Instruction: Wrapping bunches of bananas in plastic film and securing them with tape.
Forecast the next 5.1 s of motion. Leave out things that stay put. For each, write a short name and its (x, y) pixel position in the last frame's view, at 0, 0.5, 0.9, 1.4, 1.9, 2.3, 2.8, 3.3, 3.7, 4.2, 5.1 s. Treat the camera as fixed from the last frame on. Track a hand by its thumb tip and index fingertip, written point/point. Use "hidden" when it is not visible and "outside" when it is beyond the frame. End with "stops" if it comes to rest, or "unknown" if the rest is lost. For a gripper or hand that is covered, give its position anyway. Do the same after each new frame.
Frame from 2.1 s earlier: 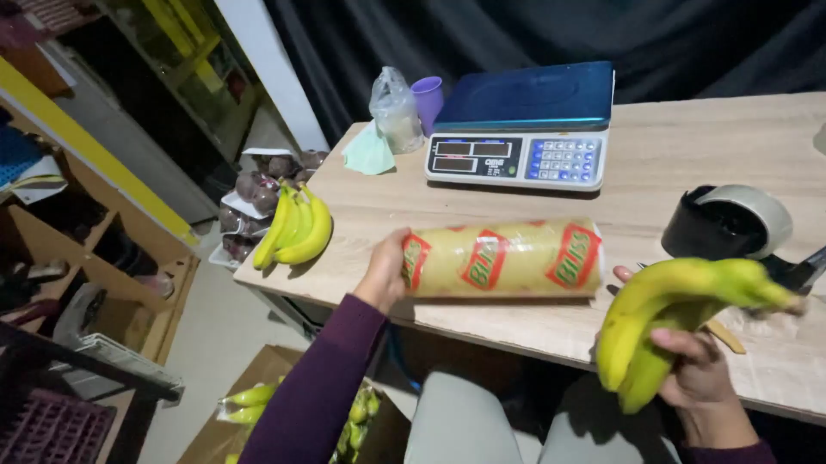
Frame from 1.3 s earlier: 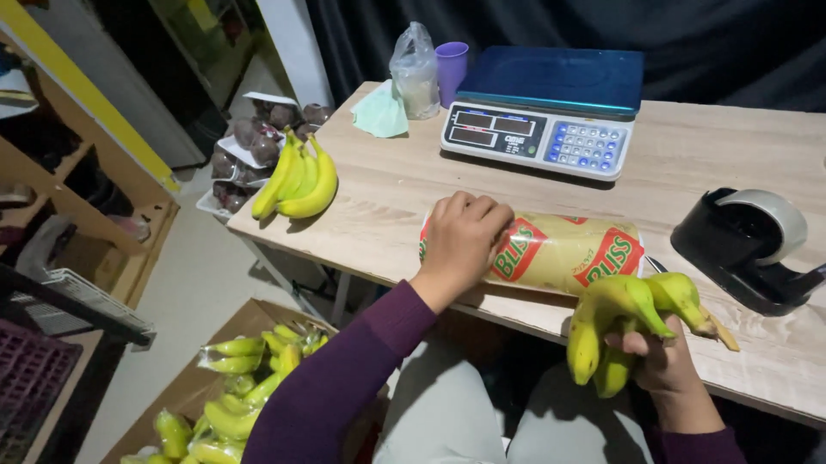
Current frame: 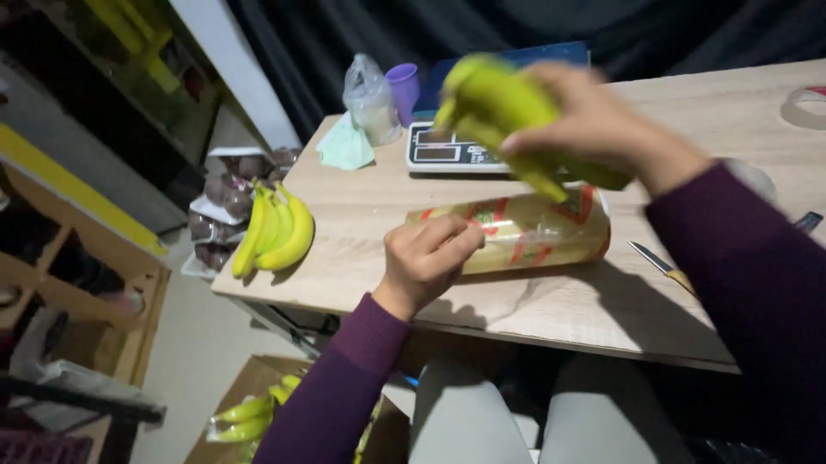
green-yellow banana bunch: (523, 122) (501, 220) (500, 233) (498, 230) (498, 223) (491, 217) (491, 217) (491, 217) (498, 213) (488, 226) (488, 226)
Bliss plastic film roll: (514, 233) (518, 256) (518, 256) (518, 256) (518, 256) (518, 256) (518, 256) (517, 243) (518, 261) stops
left hand: (459, 221)/(477, 239) (450, 224)/(464, 218) (445, 204)/(465, 202) (449, 202)/(460, 214) (431, 211)/(451, 225) (431, 214)/(451, 225) (450, 201)/(454, 197) (462, 201)/(466, 197) (475, 255)/(457, 221) (432, 256)/(429, 251) (415, 197)/(416, 203)
right hand: (505, 150)/(513, 87) (471, 229)/(457, 215) (478, 206)/(453, 190) (544, 226)/(520, 239) (554, 229)/(560, 242) (564, 223)/(567, 233) (578, 184)/(575, 189) (616, 132)/(622, 135) (638, 114)/(637, 120) (576, 139)/(570, 133) (567, 147)/(569, 156)

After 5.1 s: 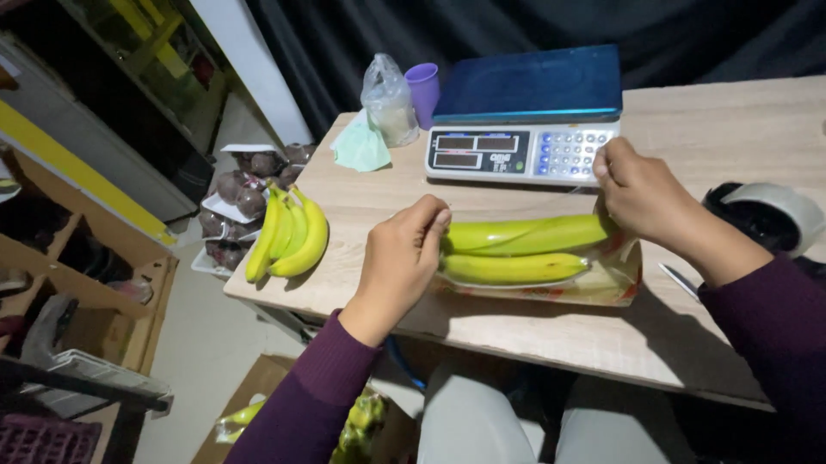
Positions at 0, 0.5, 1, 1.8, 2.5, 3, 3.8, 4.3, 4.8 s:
green-yellow banana bunch: (519, 247) (519, 247) (519, 247) (517, 245) (522, 253) (508, 244) (515, 236) (519, 254) (554, 234)
left hand: (442, 217)/(443, 223) (343, 172)/(351, 182) (468, 323)/(441, 270) (415, 233)/(418, 244) (412, 222)/(413, 237) (411, 218)/(413, 233) (426, 236)/(436, 247) (459, 260)/(397, 218) (492, 204)/(517, 184)
right hand: (599, 166)/(600, 175) (588, 194)/(583, 203) (574, 192)/(575, 204) (570, 188)/(568, 200) (622, 237)/(592, 222) (545, 253)/(541, 199) (556, 281)/(529, 209) (566, 260)/(528, 270) (547, 211)/(517, 236)

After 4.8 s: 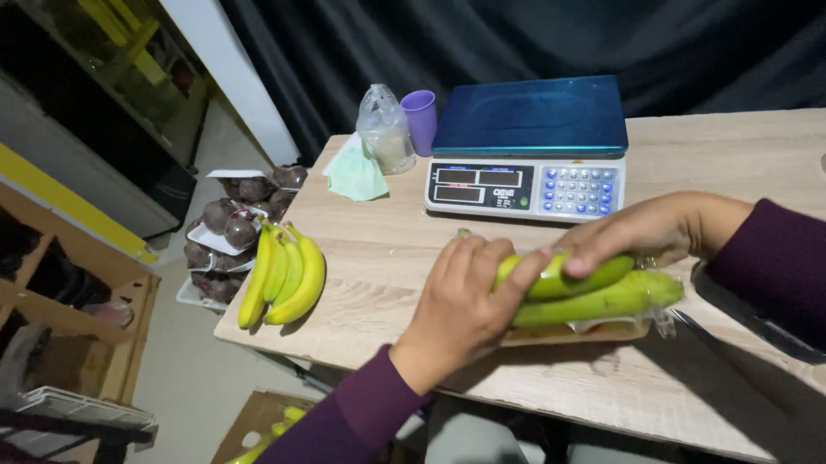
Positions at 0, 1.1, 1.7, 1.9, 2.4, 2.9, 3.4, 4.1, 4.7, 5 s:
green-yellow banana bunch: (574, 291) (562, 250) (563, 272) (548, 272) (506, 232) (498, 236) (512, 249) (520, 261) (506, 259) (501, 253)
small wooden-handled knife: (687, 321) hidden hidden hidden (705, 349) (615, 299) hidden hidden (602, 285) (537, 299)
left hand: (512, 268)/(541, 251) (542, 294)/(507, 198) (538, 278)/(534, 258) (517, 272)/(533, 274) (473, 230)/(502, 241) (467, 234)/(491, 247) (484, 242)/(502, 265) (496, 254)/(524, 278) (483, 248)/(513, 276) (479, 251)/(511, 272)
right hand: (569, 272)/(532, 288) (540, 267)/(536, 255) (562, 273)/(555, 283) (583, 170)/(572, 193) (732, 372)/(718, 337) (633, 330)/(623, 303) (576, 282)/(571, 271) (614, 276)/(617, 269) (617, 294)/(602, 284) (539, 302)/(530, 301)

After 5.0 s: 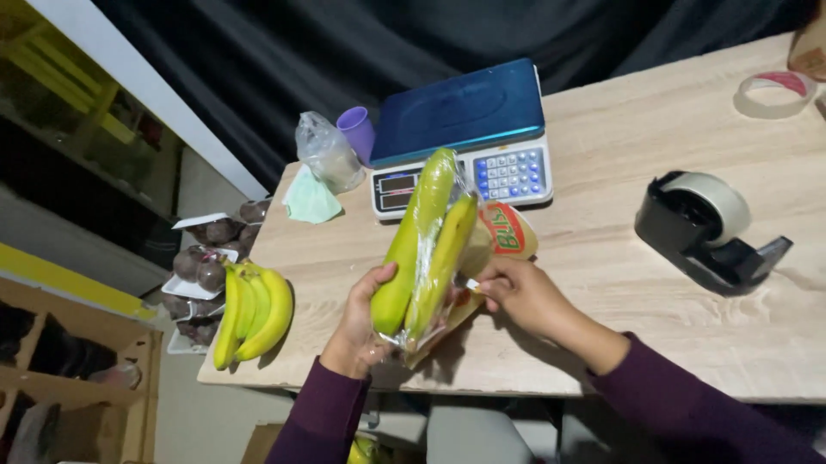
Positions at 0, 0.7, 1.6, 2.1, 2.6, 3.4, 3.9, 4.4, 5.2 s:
green-yellow banana bunch: (423, 251) (395, 245) (476, 348) (568, 447) outside (460, 449) outside outside outside
small wooden-handled knife: (476, 286) (454, 331) (571, 300) (639, 283) stops
left hand: (399, 255)/(440, 267) (368, 246)/(414, 258) (445, 387)/(498, 346) outside/(557, 435) outside/(561, 418) (484, 445)/(451, 396) outside/(430, 431) outside outside/(521, 458)
right hand: (481, 288)/(473, 289) (464, 331)/(456, 331) (610, 289)/(592, 265) (626, 331)/(615, 351) (599, 363)/(599, 385) outside/(553, 446) (555, 459)/outside (596, 424)/(603, 417) outside

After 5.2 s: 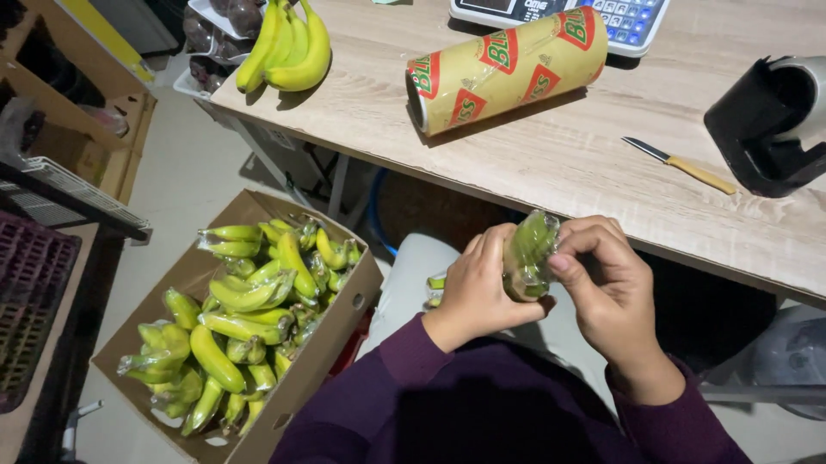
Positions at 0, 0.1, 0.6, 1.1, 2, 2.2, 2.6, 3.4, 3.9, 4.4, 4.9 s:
green-yellow banana bunch: (527, 258) (523, 256) (505, 254) (513, 258) (541, 305) (527, 293) (513, 286) (461, 235) (449, 227) (448, 227) (493, 272)
left hand: (545, 307)/(518, 234) (541, 298)/(511, 229) (532, 284)/(502, 225) (546, 301)/(508, 232) (531, 373)/(559, 293) (522, 353)/(569, 305) (495, 308)/(559, 275) (400, 194)/(442, 204) (387, 185)/(426, 193) (373, 182)/(425, 184) (437, 213)/(498, 238)
right hand: (548, 251)/(556, 263) (560, 252)/(559, 261) (547, 247)/(545, 255) (598, 217)/(589, 231) (567, 231)/(558, 254) (578, 228)/(539, 208) (563, 220)/(508, 209) (512, 258)/(506, 264) (500, 261)/(502, 282) (508, 260)/(513, 231) (502, 304)/(505, 225)

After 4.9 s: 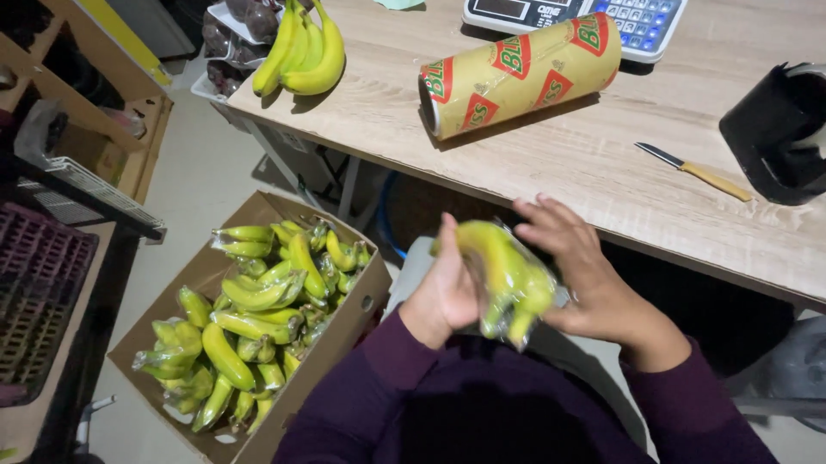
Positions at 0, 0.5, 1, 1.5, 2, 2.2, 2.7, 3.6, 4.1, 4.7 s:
green-yellow banana bunch: (503, 277) (535, 246) (514, 279) (522, 293) (524, 280) (530, 280) (514, 278) (518, 280) (524, 288) (537, 300)
left hand: (448, 217)/(508, 243) (539, 316)/(500, 220) (539, 316)/(517, 251) (540, 333)/(519, 261) (540, 328)/(521, 257) (546, 327)/(525, 255) (523, 313)/(513, 234) (522, 316)/(519, 236) (531, 328)/(537, 246) (547, 359)/(528, 304)
right hand: (513, 309)/(516, 230) (546, 260)/(576, 198) (595, 278)/(608, 212) (548, 258)/(546, 252) (580, 236)/(578, 239) (580, 239)/(577, 239) (559, 245)/(539, 249) (597, 231)/(587, 242) (581, 217)/(571, 232) (543, 240)/(534, 249)

